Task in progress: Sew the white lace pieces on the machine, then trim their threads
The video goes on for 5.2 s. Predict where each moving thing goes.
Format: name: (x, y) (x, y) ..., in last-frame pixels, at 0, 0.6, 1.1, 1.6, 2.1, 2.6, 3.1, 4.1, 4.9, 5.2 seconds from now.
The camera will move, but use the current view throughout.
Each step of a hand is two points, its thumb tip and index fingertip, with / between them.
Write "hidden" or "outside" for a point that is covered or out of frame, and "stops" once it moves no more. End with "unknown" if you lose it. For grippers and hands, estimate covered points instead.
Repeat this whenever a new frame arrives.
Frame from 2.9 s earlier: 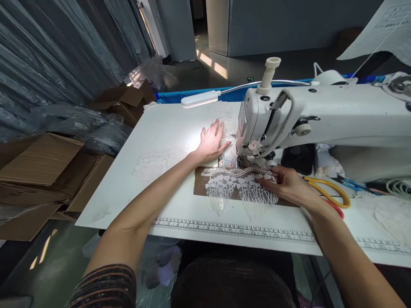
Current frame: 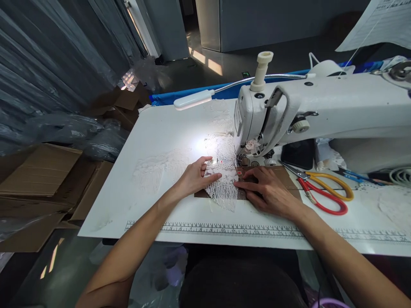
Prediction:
white lace piece: (224, 183) (229, 188) (228, 187) (231, 188) (232, 183) (232, 185) (233, 184) (234, 173) (236, 174) (232, 179)
left hand: (220, 176)/(213, 160) (233, 183)/(233, 175) (225, 196)/(226, 185) (235, 186)/(235, 172) (234, 179)/(239, 167) (235, 180)/(240, 167) (236, 180)/(239, 172) (231, 159)/(233, 152) (236, 183)/(233, 184) (239, 186)/(237, 179)
right hand: (247, 192)/(233, 186) (247, 192)/(233, 186) (247, 191)/(234, 186) (247, 191)/(234, 186) (247, 188)/(235, 181) (248, 188)/(236, 181) (248, 187)/(237, 178) (253, 185)/(242, 169) (255, 192)/(244, 178) (241, 180)/(239, 181)

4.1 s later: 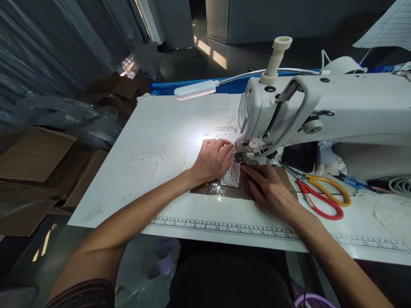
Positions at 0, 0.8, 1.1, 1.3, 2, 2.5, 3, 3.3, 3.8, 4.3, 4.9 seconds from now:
white lace piece: (232, 171) (235, 180) (229, 186) (230, 184) (237, 178) (236, 180) (234, 173) (227, 165) (227, 158) (225, 154) (225, 147)
left hand: (230, 157)/(232, 150) (234, 181)/(230, 182) (237, 185)/(235, 178) (232, 173)/(234, 172) (235, 183)/(236, 181) (234, 185)/(232, 185) (230, 196)/(232, 188) (228, 198)/(232, 186) (230, 196)/(236, 181) (232, 191)/(236, 173) (234, 188)/(237, 166)
right hand: (251, 184)/(241, 167) (252, 192)/(243, 178) (239, 179)/(237, 180) (245, 180)/(238, 173) (251, 183)/(240, 179) (248, 180)/(236, 173) (248, 181)/(236, 177) (246, 181)/(236, 175) (246, 177)/(236, 169) (247, 176)/(237, 166) (249, 175)/(240, 165)

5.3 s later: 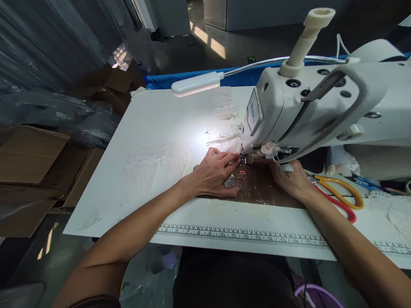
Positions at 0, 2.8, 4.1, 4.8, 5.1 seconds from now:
white lace piece: hidden (155, 164) (220, 186) (241, 197) (251, 188)
left hand: (240, 190)/(242, 164) (137, 157)/(142, 156) (226, 209)/(227, 210) (225, 185)/(224, 179) (234, 189)/(237, 178)
right hand: (268, 160)/(260, 167) (264, 238)/(247, 224) (239, 221)/(230, 199) (263, 189)/(262, 184) (264, 180)/(263, 171)

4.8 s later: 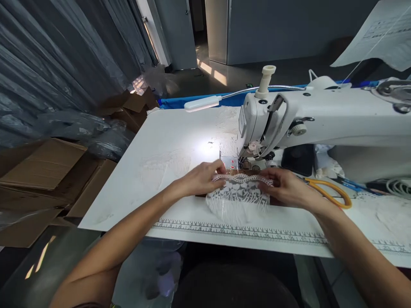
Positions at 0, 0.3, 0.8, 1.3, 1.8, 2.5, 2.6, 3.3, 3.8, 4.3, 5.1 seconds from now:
white lace piece: (239, 195) (247, 188) (228, 185) (226, 188) (223, 187) (223, 190) (223, 189) (222, 188) (223, 188) (220, 191) (225, 193)
left hand: (224, 184)/(223, 179) (232, 187)/(235, 178) (234, 193)/(227, 166) (223, 181)/(221, 166) (222, 180)/(218, 166) (221, 182)/(219, 170) (221, 182)/(219, 170) (220, 180)/(218, 168) (221, 179)/(218, 169) (220, 176)/(218, 169) (225, 180)/(228, 179)
right hand: (258, 187)/(258, 185) (259, 181)/(258, 174) (236, 177)/(233, 173) (240, 184)/(232, 175) (242, 184)/(231, 174) (244, 188)/(232, 179) (244, 192)/(231, 185) (245, 190)/(233, 179) (246, 195)/(232, 190) stops

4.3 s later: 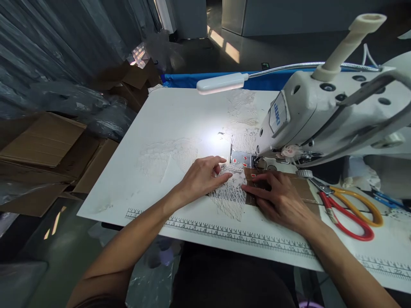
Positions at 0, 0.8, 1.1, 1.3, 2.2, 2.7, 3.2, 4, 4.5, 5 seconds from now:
white lace piece: (229, 191) (236, 194) (235, 194) (235, 194) (243, 185) (245, 188) (248, 184) (241, 171) (249, 175) (246, 183)
left hand: (232, 176)/(229, 166) (237, 181)/(241, 179) (241, 187)/(241, 173) (240, 187)/(241, 174) (249, 182)/(256, 169) (250, 182)/(253, 178) (251, 181)/(253, 171) (244, 150)/(246, 143) (250, 189)/(245, 188) (254, 193)/(251, 185)
right hand: (259, 199)/(242, 189) (256, 198)/(241, 187) (256, 198)/(242, 188) (256, 197)/(241, 187) (261, 191)/(250, 180) (262, 190)/(251, 180) (262, 185)/(253, 172) (281, 200)/(271, 182) (275, 204)/(265, 187) (258, 190)/(256, 190)

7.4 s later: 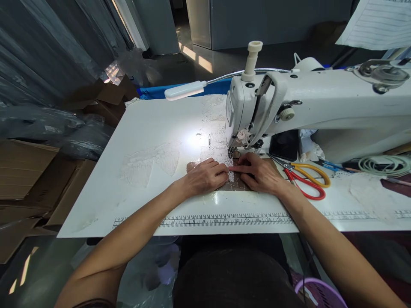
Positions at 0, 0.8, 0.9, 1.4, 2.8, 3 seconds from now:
white lace piece: (227, 165) (224, 160) (224, 160) (221, 152) (218, 142) (215, 138)
left hand: (227, 178)/(225, 180) (223, 186)/(228, 176) (223, 185)/(228, 175) (227, 183)/(229, 168) (226, 168)/(228, 153) (225, 157)/(229, 149)
right hand: (242, 173)/(230, 170) (240, 171)/(230, 166) (240, 170)/(230, 165) (239, 169)/(230, 162) (245, 164)/(240, 158) (243, 168)/(240, 159)

